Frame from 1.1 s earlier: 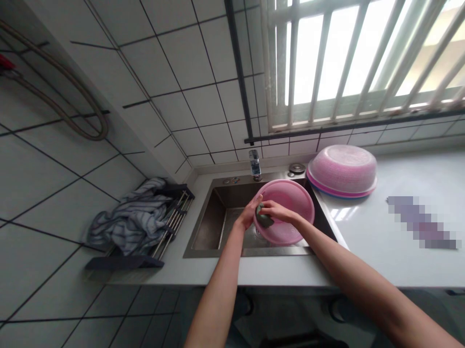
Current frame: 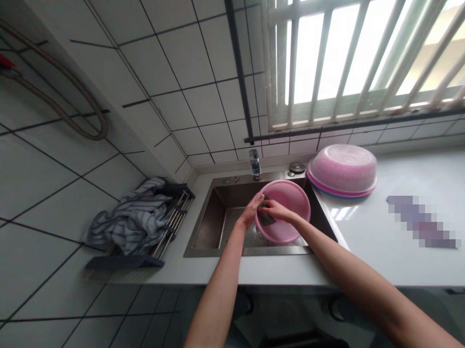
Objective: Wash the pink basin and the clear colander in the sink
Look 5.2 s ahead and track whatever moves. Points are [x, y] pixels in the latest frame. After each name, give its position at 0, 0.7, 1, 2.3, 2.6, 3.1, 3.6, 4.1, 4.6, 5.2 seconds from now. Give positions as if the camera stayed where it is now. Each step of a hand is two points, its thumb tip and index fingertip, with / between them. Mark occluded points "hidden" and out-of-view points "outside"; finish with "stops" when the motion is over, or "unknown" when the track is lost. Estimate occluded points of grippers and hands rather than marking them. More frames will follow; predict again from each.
pink plastic basin: [283, 212] [283, 211] [280, 208] [275, 208] [279, 209] [283, 210] [273, 199] [279, 210] [271, 207] [268, 206]
green scouring pad: [266, 215] [268, 202] [268, 197] [278, 193] [278, 193] [268, 200] [258, 203] [257, 207] [256, 210] hidden
left hand: [264, 196]/[267, 192] [264, 195]/[267, 190] [263, 195]/[265, 188] [264, 199]/[262, 188] [265, 197]/[265, 190] [262, 194]/[267, 191] [249, 189]/[263, 194] [263, 196]/[263, 194] [257, 192]/[255, 189] [264, 197]/[258, 188]
right hand: [260, 209]/[261, 209] [267, 192]/[267, 193] [268, 190]/[266, 190] [283, 182]/[282, 185] [278, 186]/[277, 188] [268, 194]/[269, 195] [254, 209]/[253, 211] unknown

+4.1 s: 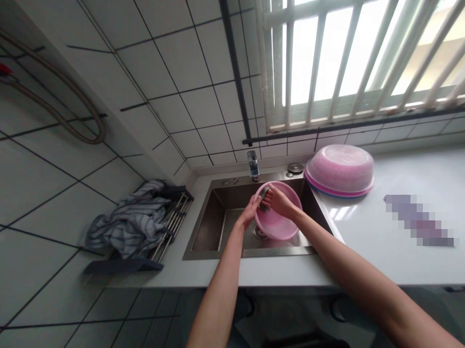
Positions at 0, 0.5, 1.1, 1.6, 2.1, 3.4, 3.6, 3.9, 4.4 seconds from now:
pink plastic basin: [278, 211] [270, 208] [267, 208] [265, 207] [266, 208] [265, 222] stops
green scouring pad: [256, 208] [255, 212] hidden hidden [264, 194] [274, 188] [267, 192] [266, 199] [268, 203]
left hand: [262, 198]/[262, 195] [256, 193]/[254, 190] [263, 198]/[257, 189] [263, 199]/[257, 189] [258, 195]/[253, 189] [263, 205]/[259, 198] [262, 204]/[260, 198] [262, 205]/[259, 199] [264, 207]/[262, 201]

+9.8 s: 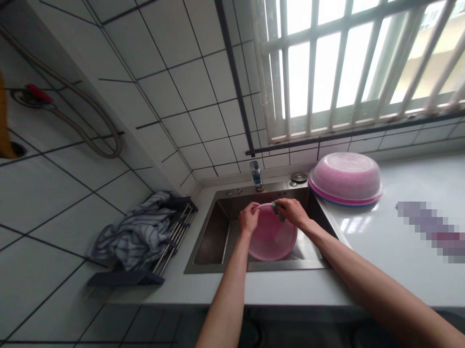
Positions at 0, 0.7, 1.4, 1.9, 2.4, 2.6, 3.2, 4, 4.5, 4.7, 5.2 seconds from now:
pink plastic basin: [272, 232] [274, 232] [271, 232] [268, 226] [273, 232] [276, 233] [273, 221] [275, 233] [273, 231] [274, 232] [277, 234]
green scouring pad: [278, 211] [268, 206] [277, 205] [278, 203] [276, 209] [269, 208] [282, 202] [273, 208] [278, 210] [280, 211] [273, 209]
left hand: [258, 210]/[261, 206] [261, 209]/[264, 206] [258, 208]/[259, 205] [250, 205]/[250, 202] [260, 208]/[262, 206] [264, 208]/[265, 207] [255, 209]/[253, 199] [263, 207]/[266, 203] [259, 208]/[262, 203] [259, 208]/[263, 203] [263, 209]/[266, 205]

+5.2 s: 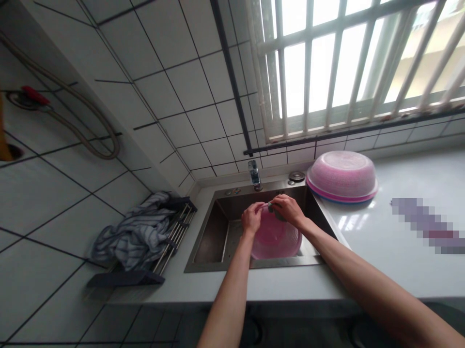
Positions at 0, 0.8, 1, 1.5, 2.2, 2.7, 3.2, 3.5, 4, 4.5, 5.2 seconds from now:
green scouring pad: [272, 208] [271, 208] [276, 210] [279, 202] [275, 203] [278, 210] [279, 207] [271, 208] [275, 208] [277, 207] [272, 208]
right hand: [273, 205]/[270, 205] [272, 205]/[270, 204] [274, 204]/[271, 203] [279, 201]/[274, 196] [278, 202]/[271, 199] [277, 204]/[273, 204] [279, 203]/[275, 201] [274, 206]/[270, 204] stops

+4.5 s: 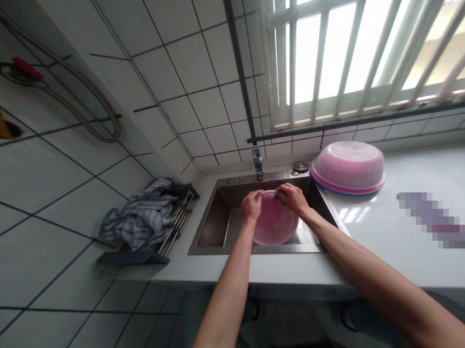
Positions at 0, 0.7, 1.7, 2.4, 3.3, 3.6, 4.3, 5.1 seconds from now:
left hand: [262, 196]/[264, 191] [265, 197]/[267, 193] [263, 197]/[266, 193] [258, 196]/[256, 186] [266, 197]/[268, 194] [259, 195]/[260, 192] [266, 197]/[267, 194] [256, 194]/[257, 191]

